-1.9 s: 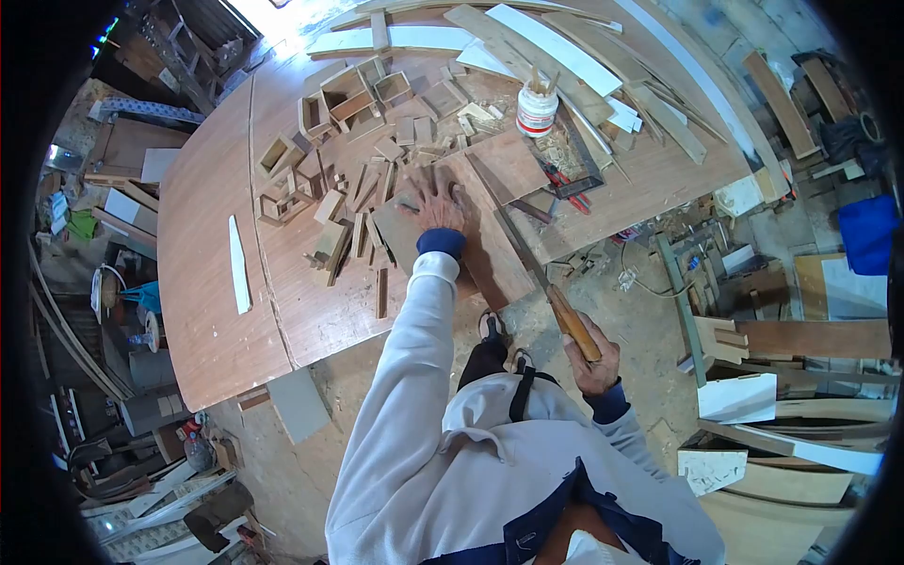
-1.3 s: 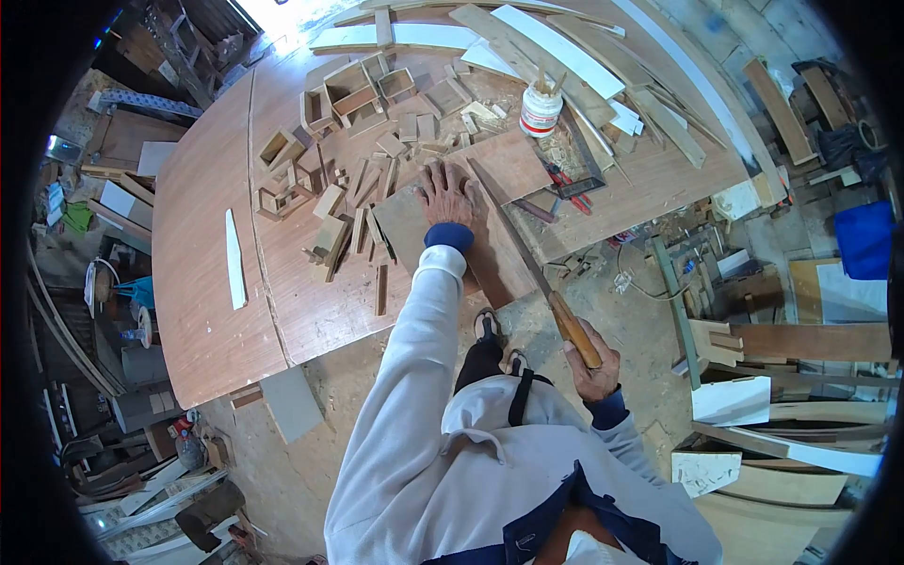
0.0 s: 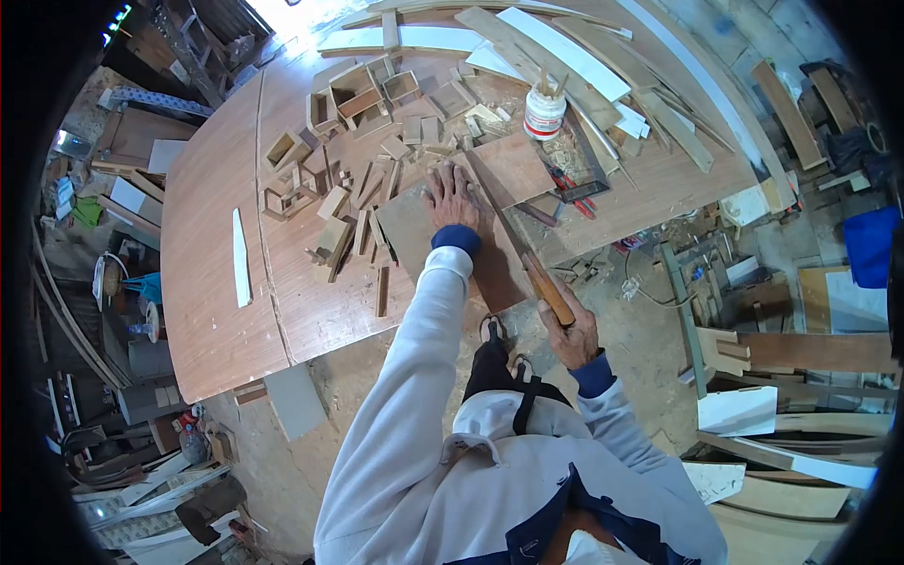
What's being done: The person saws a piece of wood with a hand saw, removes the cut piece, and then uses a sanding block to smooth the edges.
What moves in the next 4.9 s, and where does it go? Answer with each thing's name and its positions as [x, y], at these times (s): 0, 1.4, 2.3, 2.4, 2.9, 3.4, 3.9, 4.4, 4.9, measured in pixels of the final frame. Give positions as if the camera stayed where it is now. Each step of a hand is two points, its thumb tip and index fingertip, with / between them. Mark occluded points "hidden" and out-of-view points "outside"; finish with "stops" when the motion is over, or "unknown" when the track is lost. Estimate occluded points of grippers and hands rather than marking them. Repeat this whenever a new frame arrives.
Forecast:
hand saw with wooden handle: [520, 247] [515, 234] [525, 249] [521, 249] [509, 221] [520, 240] [529, 259] [513, 229] [524, 255]
right hand: [544, 311]/[552, 274] [541, 292]/[551, 261] [547, 310]/[558, 275] [545, 307]/[555, 274] [527, 271]/[538, 243] [547, 309]/[557, 281] [557, 329]/[567, 299] [538, 294]/[548, 265] [552, 317]/[560, 288]

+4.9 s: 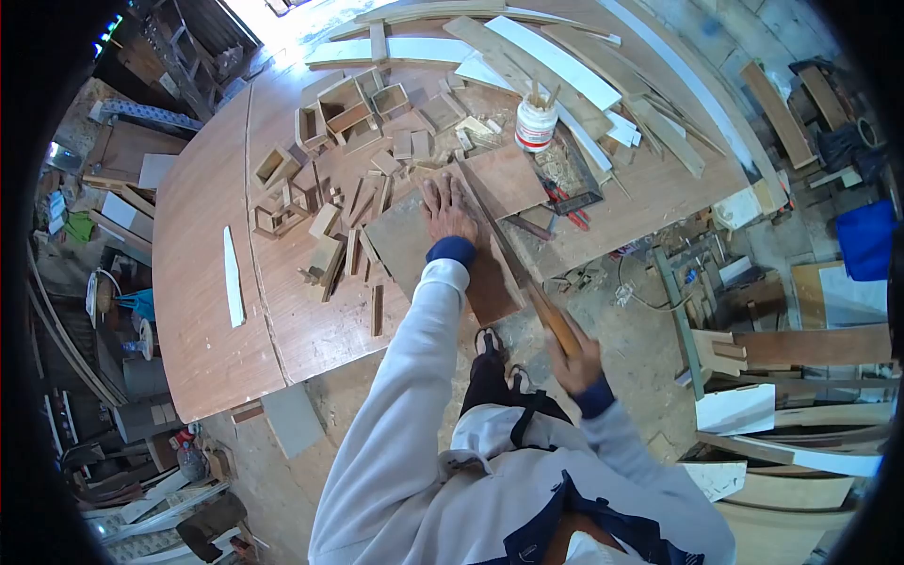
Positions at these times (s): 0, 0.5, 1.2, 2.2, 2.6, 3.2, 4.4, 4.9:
right hand: [550, 333]/[557, 303] [544, 322]/[552, 294] [537, 314]/[548, 283] [549, 340]/[560, 311] [547, 341]/[558, 309] [548, 346]/[559, 316] [535, 312]/[546, 285] [545, 343]/[557, 312]

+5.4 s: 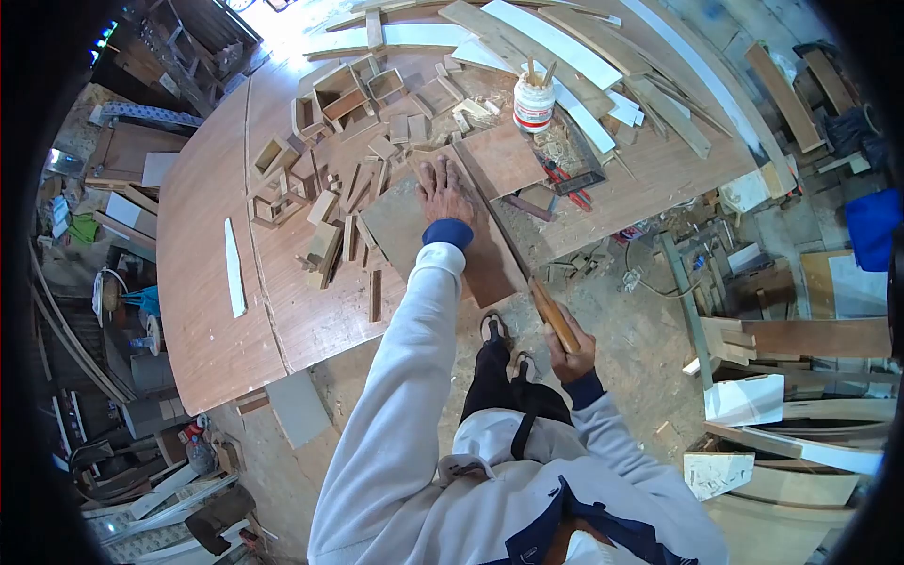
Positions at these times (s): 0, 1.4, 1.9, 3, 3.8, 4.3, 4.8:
right hand: [548, 328]/[558, 302] [558, 353]/[569, 327] [549, 331]/[560, 304] [545, 323]/[555, 297] [551, 330]/[562, 302] [545, 315]/[555, 285] [548, 317]/[559, 286]

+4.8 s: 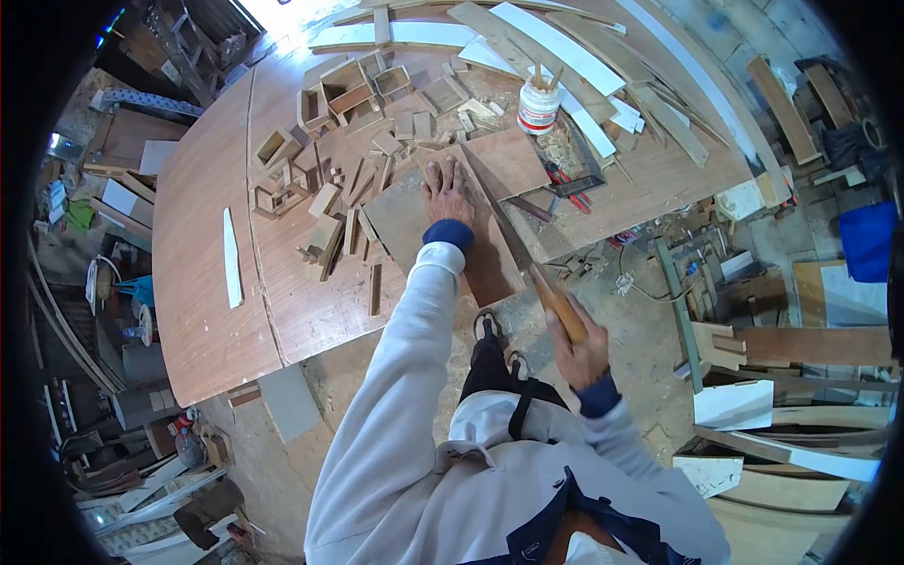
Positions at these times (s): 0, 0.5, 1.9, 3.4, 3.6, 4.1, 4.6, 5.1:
hand saw with wooden handle: [525, 257] [525, 262] [521, 253] [520, 254] [523, 252] [522, 255] [514, 237] [503, 221]
left hand: [465, 193]/[457, 163] [464, 191]/[456, 161] [462, 194]/[455, 161] [456, 172]/[445, 152] [455, 166]/[444, 144] stops
right hand: [548, 313]/[559, 284] [548, 322]/[560, 293] [545, 314]/[554, 284] [542, 321]/[555, 289] [549, 317]/[561, 288] [549, 313]/[556, 283] [534, 290]/[545, 265] [522, 273]/[534, 249]

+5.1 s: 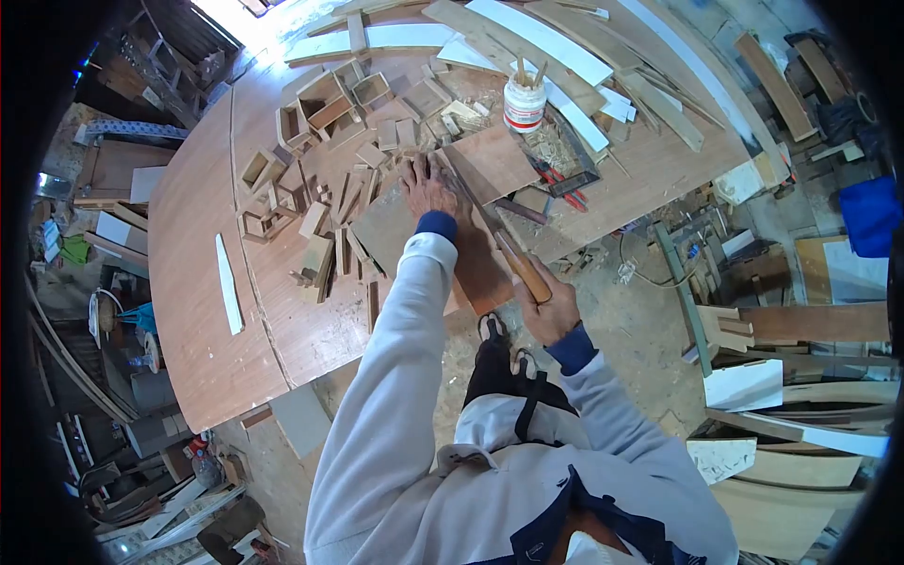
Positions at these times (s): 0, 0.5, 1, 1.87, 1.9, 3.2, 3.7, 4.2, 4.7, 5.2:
hand saw with wooden handle: [496, 232] [502, 239] [515, 267] [517, 271] [516, 269] [500, 241] [489, 222] [508, 248] [520, 271] [509, 258]
right hand: [519, 285]/[530, 258] [525, 293]/[533, 267] [542, 332]/[552, 302] [540, 335]/[553, 302] [544, 340]/[557, 308] [523, 295]/[529, 265] [510, 279]/[519, 248] [530, 308]/[542, 279] [545, 339]/[558, 307] [540, 318]/[550, 291]

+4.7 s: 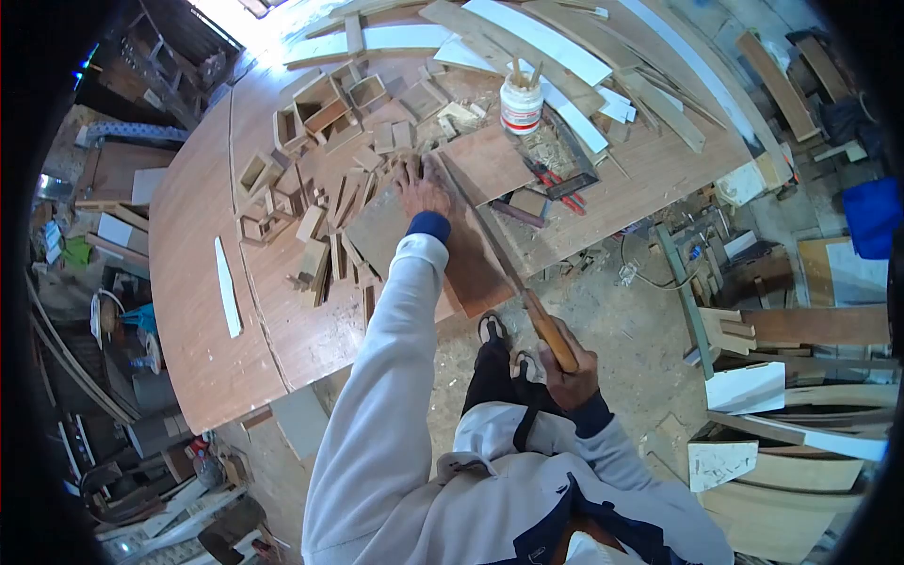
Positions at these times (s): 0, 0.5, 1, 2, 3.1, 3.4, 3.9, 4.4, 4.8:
hand saw with wooden handle: [514, 277] [504, 263] [500, 266] [509, 278] [562, 291] [574, 282] [576, 283] [579, 292] [590, 309]
L-shaped plywood board: [460, 209] [461, 210] [461, 213] [463, 211] [458, 211] [458, 210] [446, 201] [414, 142] [436, 229]
left hand: [435, 180]/[425, 157] [437, 179]/[428, 155] [437, 184]/[427, 158] [439, 185]/[424, 157] [435, 172]/[408, 154] [431, 168]/[389, 146] [413, 154]/[404, 145] [397, 184]/[407, 171] [444, 277]/[450, 264]
right hand: [540, 345]/[553, 313] [536, 324]/[546, 296] [531, 331]/[538, 305] [541, 350]/[552, 318] [578, 382]/[592, 356] [588, 375]/[605, 351] [593, 371]/[607, 347] [601, 378]/[614, 354] [613, 394]/[625, 370]

